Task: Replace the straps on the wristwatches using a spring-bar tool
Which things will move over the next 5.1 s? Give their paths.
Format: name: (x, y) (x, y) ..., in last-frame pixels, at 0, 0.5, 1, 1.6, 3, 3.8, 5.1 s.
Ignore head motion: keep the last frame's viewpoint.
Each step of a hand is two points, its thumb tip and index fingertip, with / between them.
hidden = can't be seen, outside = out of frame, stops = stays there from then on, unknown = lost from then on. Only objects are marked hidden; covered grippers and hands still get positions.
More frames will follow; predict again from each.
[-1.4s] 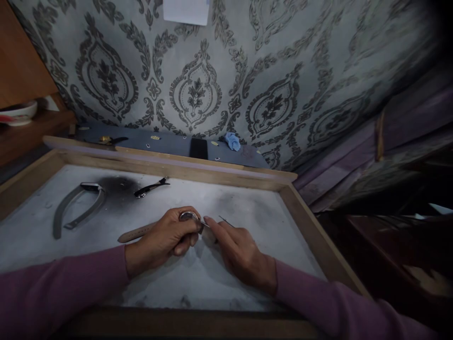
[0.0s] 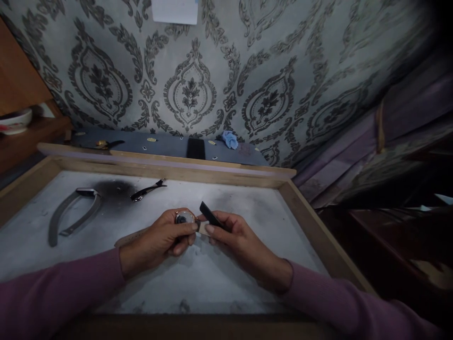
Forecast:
wristwatch with dark brown strap: (184, 218) (185, 218) (186, 218) (187, 219) (187, 208) (198, 225) (200, 228)
flat black blade: (212, 217) (211, 216) (211, 214) (215, 212) (220, 224) (227, 224) hidden
left hand: (203, 222)/(195, 228) (203, 221)/(193, 229) (202, 222)/(195, 226) (202, 226)/(194, 228) (202, 213)/(188, 220) (200, 239)/(206, 230) (192, 230)/(202, 219)
right hand: (204, 227)/(196, 223) (205, 228)/(198, 223) (206, 225)/(196, 223) (209, 222)/(201, 221) (205, 230)/(208, 236) (210, 228)/(211, 223) unknown

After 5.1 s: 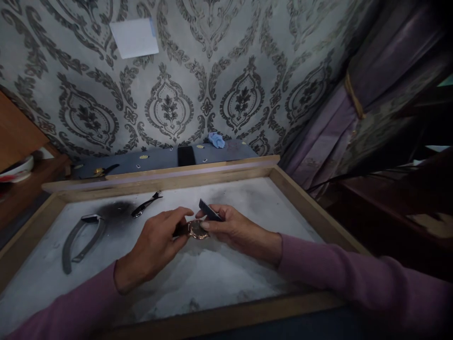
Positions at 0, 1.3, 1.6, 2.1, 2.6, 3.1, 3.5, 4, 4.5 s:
wristwatch with dark brown strap: (197, 230) (199, 249) stops
long strap half with tan lining: hidden hidden (144, 241) (143, 243) (147, 239) (147, 237) (176, 235) (208, 243) (215, 251)
flat black blade: hidden (210, 225) (224, 209) (224, 199) (222, 201) (231, 202) stops
left hand: (188, 232)/(195, 221) (176, 239)/(177, 239) (147, 224)/(145, 228) (151, 235)/(148, 235) (153, 235)/(152, 237) (157, 235)/(157, 234) (186, 226)/(180, 224) (212, 230)/(197, 228) (203, 216)/(201, 222)

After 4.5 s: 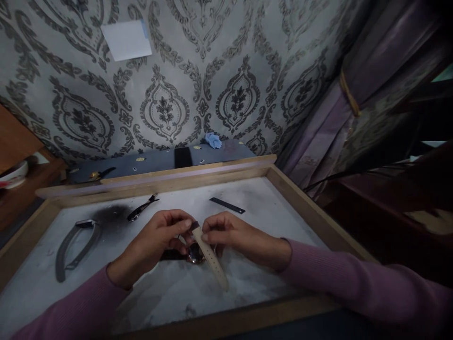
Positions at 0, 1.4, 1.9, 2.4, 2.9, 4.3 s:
wristwatch with dark brown strap: (196, 253) (196, 250) (190, 242) (186, 241) (175, 224) (181, 234)
long strap half with tan lining: (210, 255) (221, 231) (221, 232) (220, 241) (221, 241) (212, 235)
left hand: (198, 220)/(196, 225) (194, 263)/(192, 258) (191, 250)/(191, 248) (192, 239)/(190, 246) (183, 235)/(181, 230) (189, 236)/(182, 243)
right hand: (201, 240)/(205, 243) (211, 225)/(211, 227) (209, 227)/(209, 231) (204, 236)/(206, 243) (205, 234)/(204, 242) (204, 233)/(199, 234)

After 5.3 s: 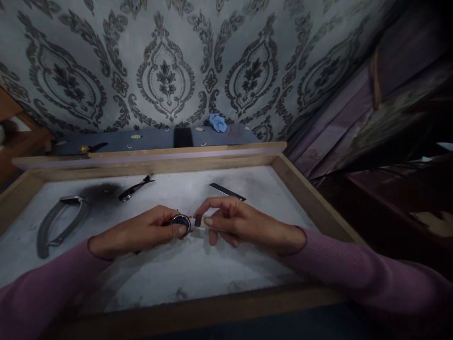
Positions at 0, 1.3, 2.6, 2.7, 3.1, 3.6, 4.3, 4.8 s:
left hand: (193, 228)/(177, 240) (188, 234)/(186, 243) (189, 231)/(187, 241) (190, 231)/(187, 241) (190, 232)/(184, 241) (189, 233)/(177, 240) (189, 231)/(176, 238) (189, 231)/(172, 237)

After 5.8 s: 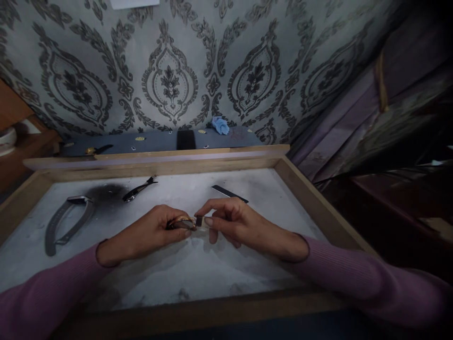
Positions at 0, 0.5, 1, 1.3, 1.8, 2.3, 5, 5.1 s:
long strap half with tan lining: (206, 223) (206, 222) (205, 223) (206, 221) (206, 219) (205, 221) (211, 225) (220, 229)
left hand: (191, 232)/(177, 238) (192, 232)/(176, 235) (193, 233)/(178, 239) (196, 229)/(186, 240) (199, 225)/(194, 238) (201, 221)/(194, 230) (192, 223)/(195, 217) (193, 224)/(196, 220)
right hand: (205, 224)/(195, 223) (204, 223)/(194, 223) (204, 222)/(193, 225) (203, 221)/(192, 223) (202, 220)/(203, 229) (203, 221)/(203, 230) (215, 198)/(217, 208) (227, 186)/(227, 197)

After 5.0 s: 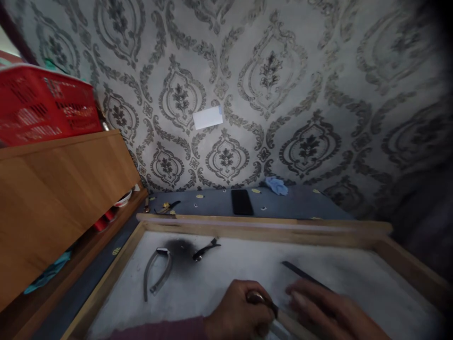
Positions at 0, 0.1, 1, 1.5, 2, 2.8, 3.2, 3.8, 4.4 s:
long strap half with tan lining: (294, 326) (309, 338) outside (306, 339) outside outside (301, 332) (302, 336) (303, 339)
thin metal spring-bar tool: hidden hidden (302, 304) (302, 304) (295, 302) (285, 289) (292, 300) (283, 309) (283, 310)
right hand: (295, 291)/(298, 302) (307, 279)/(308, 290) (316, 290)/(313, 286) (314, 301)/(312, 298) (304, 305)/(306, 309) (288, 283)/(285, 297) (288, 297)/(301, 321) (285, 307)/(285, 328) (284, 311)/(289, 336)

